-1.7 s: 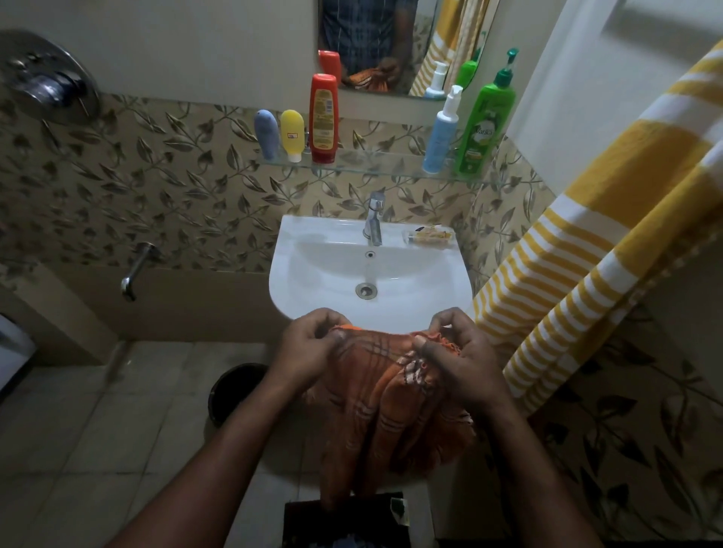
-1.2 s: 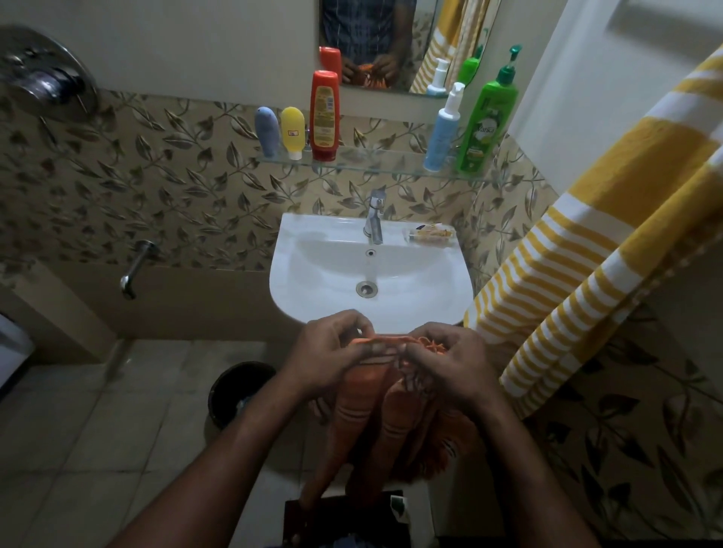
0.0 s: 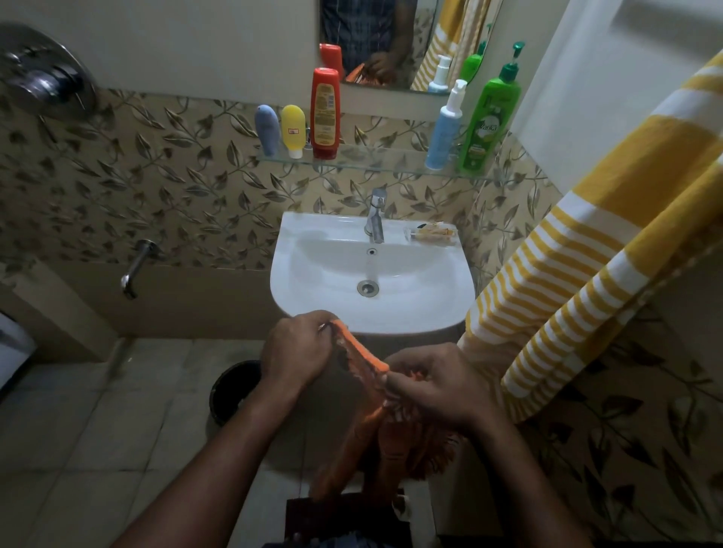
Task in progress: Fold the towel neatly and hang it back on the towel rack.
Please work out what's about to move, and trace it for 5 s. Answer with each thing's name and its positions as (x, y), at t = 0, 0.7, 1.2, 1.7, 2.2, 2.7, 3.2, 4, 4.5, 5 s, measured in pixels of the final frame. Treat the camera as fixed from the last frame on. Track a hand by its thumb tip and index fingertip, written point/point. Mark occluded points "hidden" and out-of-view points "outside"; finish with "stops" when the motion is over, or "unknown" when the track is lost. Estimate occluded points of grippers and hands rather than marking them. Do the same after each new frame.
orange plaid fringed towel: (386, 429) (376, 427) (383, 419) (369, 417) (350, 410) (355, 406) (364, 404) (362, 408) (360, 410) (360, 419)
left hand: (330, 324)/(339, 322) (409, 341)/(409, 347) (396, 343)/(390, 347) (393, 347)/(390, 350) (362, 332)/(363, 313) (366, 329)/(351, 321) (380, 329)/(365, 324) (390, 333)/(372, 326) (381, 334)/(373, 328) (381, 337)/(365, 327)
right hand: (384, 374)/(379, 374) (462, 290)/(415, 308) (398, 345)/(406, 334) (404, 345)/(404, 329) (393, 336)/(399, 328) (383, 340)/(387, 338) (393, 323)/(408, 316) (399, 324)/(419, 327) (406, 318)/(416, 310) (388, 347)/(395, 340)

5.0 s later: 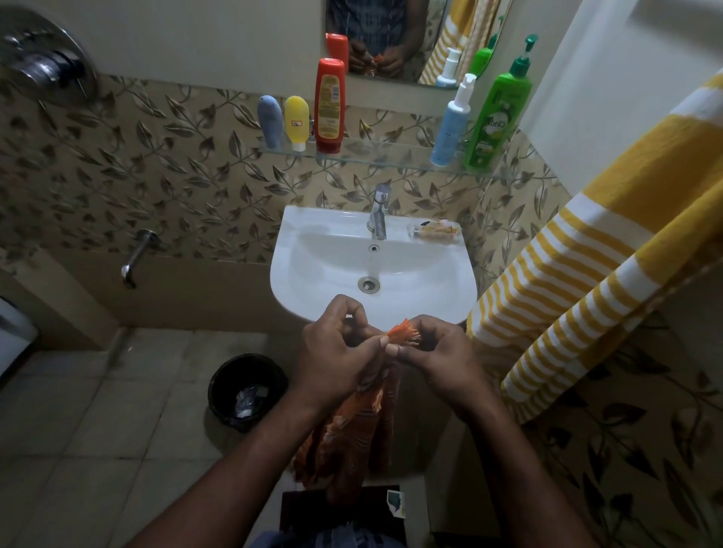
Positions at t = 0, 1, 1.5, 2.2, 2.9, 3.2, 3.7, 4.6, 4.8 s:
orange plaid fringed towel: (356, 420) (372, 421) (380, 424) (363, 423) (361, 425) (360, 431) (368, 429) (452, 416) (465, 408)
left hand: (380, 337)/(363, 327) (384, 349)/(385, 347) (392, 336)/(397, 335) (388, 335)/(390, 334) (386, 334)/(388, 338) (388, 337)/(395, 338) (397, 348)/(397, 351) (463, 346)/(459, 346) (461, 335)/(451, 338)
right hand: (387, 347)/(394, 340) (400, 339)/(398, 334) (409, 334)/(421, 320) (406, 325)/(411, 324) (404, 328)/(412, 323) (407, 331)/(418, 320) (427, 325)/(425, 323) (487, 303)/(491, 303) (501, 305)/(505, 302)

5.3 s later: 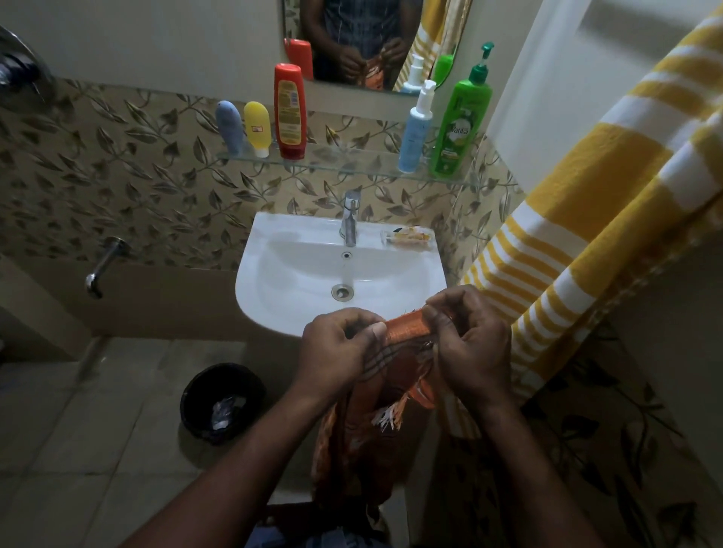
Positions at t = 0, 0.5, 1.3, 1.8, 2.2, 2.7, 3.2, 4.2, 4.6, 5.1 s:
orange plaid fringed towel: (378, 407) (308, 404) (343, 378) (368, 366) (373, 357) (354, 366) (335, 380) (382, 367) (370, 369) (372, 372)
left hand: (380, 323)/(385, 324) (350, 317)/(355, 322) (344, 324)/(340, 317) (351, 319)/(368, 312) (365, 299)/(367, 294) (347, 285)/(354, 295) (367, 307)/(369, 303) (360, 315)/(350, 305) (361, 308)/(366, 307) (372, 321)/(366, 322)
right hand: (430, 309)/(431, 305) (355, 319)/(353, 308) (387, 295)/(391, 303) (428, 276)/(436, 283) (440, 262)/(444, 266) (430, 301)/(417, 276) (383, 311)/(372, 302) (420, 288)/(416, 281) (437, 289)/(433, 285) (429, 287)/(424, 284)

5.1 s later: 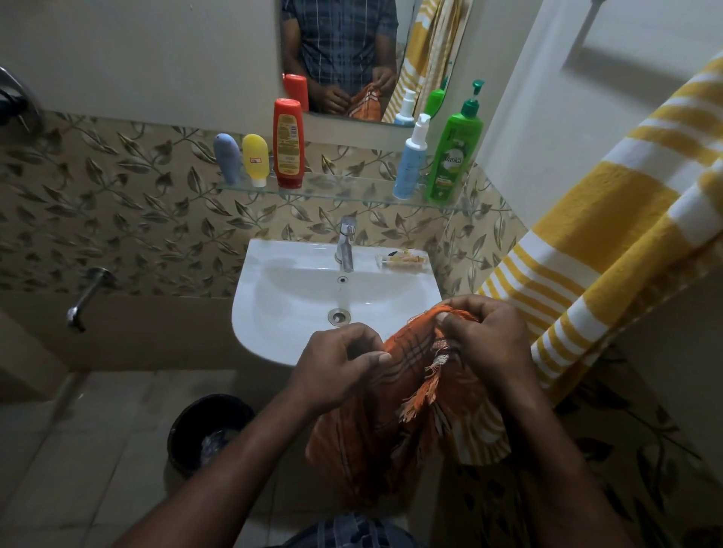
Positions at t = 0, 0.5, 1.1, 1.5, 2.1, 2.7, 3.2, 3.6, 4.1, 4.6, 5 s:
orange plaid fringed towel: (390, 407) (391, 406) (387, 409) (395, 411) (398, 411) (384, 403) (368, 436) (374, 421) (384, 409) (383, 400) (366, 418)
left hand: (387, 354)/(380, 355) (368, 338)/(365, 339) (378, 358)/(380, 352) (382, 366)/(387, 360) (394, 362)/(399, 354) (379, 340)/(383, 335) (385, 357)/(393, 355) (371, 372)/(374, 356) (357, 356)/(362, 343) (354, 347)/(354, 359) (349, 342)/(349, 355)
right hand: (441, 316)/(437, 314) (441, 328)/(438, 327) (441, 327)/(434, 325) (438, 324)/(434, 324) (448, 319)/(443, 319) (451, 321)/(448, 319) (393, 363)/(386, 350) (416, 346)/(417, 344) (421, 342)/(421, 343) (454, 328)/(455, 332) (442, 338)/(440, 335)

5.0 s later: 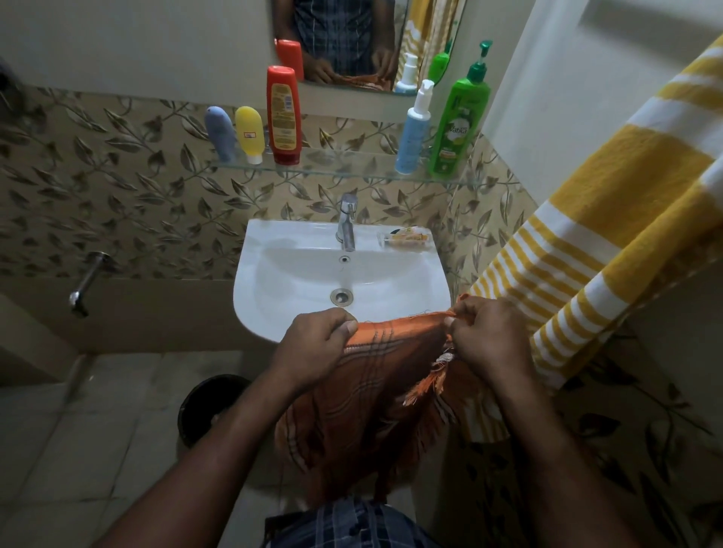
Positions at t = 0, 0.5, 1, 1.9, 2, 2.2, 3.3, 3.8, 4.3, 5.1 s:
orange plaid fringed towel: (371, 398) (348, 425) (372, 392) (350, 430) (346, 432) (355, 431) (393, 394) (397, 397) (379, 388) (359, 385)
left hand: (352, 322)/(352, 335) (379, 339)/(381, 337) (332, 324)/(340, 320) (376, 333)/(380, 337) (379, 338)/(383, 342) (378, 342)/(383, 340) (312, 333)/(318, 327) (326, 380)/(320, 373) (280, 372)/(272, 377) (254, 371)/(274, 339)
right hand: (447, 318)/(445, 314) (384, 346)/(386, 345) (409, 329)/(408, 333) (391, 348)/(380, 318) (380, 355)/(368, 326) (384, 354)/(382, 349) (447, 322)/(450, 324) (441, 314)/(441, 317) (427, 312)/(428, 315) (409, 306)/(407, 309)

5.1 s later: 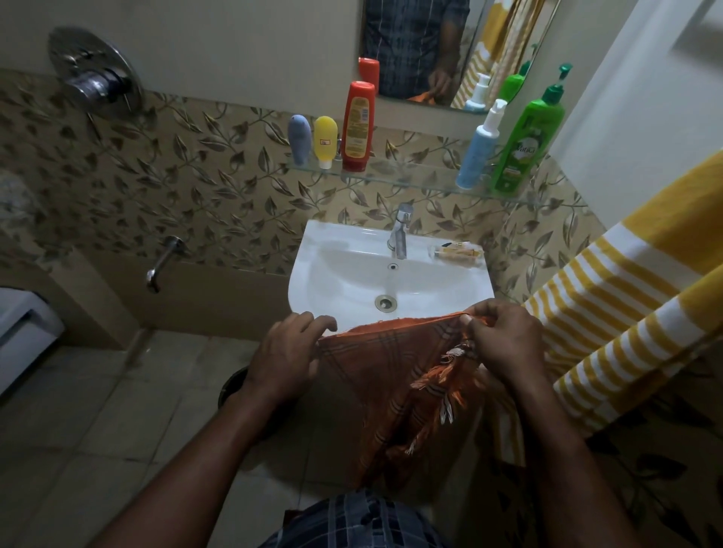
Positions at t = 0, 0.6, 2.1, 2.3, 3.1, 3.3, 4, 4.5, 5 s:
orange plaid fringed towel: (407, 384) (406, 381) (397, 369) (397, 368) (389, 365) (384, 365) (374, 353) (361, 397) (392, 435)
left hand: (309, 357)/(331, 329) (305, 372)/(349, 345) (315, 350)/(334, 336) (314, 352)/(330, 338) (306, 319)/(305, 321) (308, 319)/(298, 318) (321, 300)/(320, 308) (359, 355)/(369, 347) (398, 391)/(397, 387)
right hand: (464, 315)/(462, 317) (465, 314)/(464, 316) (450, 302)/(450, 304) (450, 301)/(450, 303) (450, 299)/(448, 302) (451, 299)/(450, 302) (445, 297)/(445, 284) (407, 354)/(407, 348) (424, 383)/(416, 370)

